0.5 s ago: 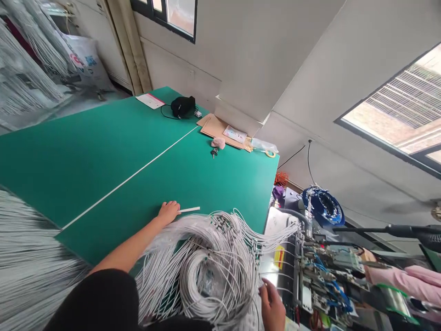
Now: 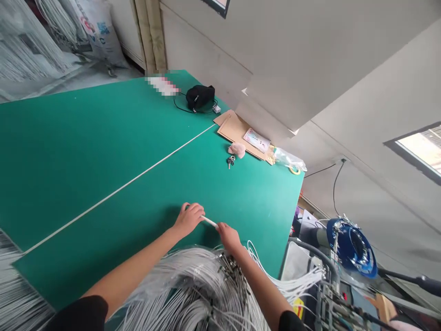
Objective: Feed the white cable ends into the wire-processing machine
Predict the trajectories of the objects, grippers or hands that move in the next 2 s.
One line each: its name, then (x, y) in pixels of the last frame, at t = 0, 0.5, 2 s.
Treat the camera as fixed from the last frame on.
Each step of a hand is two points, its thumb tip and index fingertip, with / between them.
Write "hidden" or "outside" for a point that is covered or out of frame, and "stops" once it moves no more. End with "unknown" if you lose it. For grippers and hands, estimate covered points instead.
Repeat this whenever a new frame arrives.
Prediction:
thin white stick: (209, 222) (240, 165) hidden
pink plush keychain with keys: (236, 152) (233, 150) (253, 134)
left hand: (202, 216)/(203, 214) (179, 189)/(175, 176) (171, 210)/(177, 203)
right hand: (218, 227)/(218, 228) (241, 167)/(243, 170) unknown

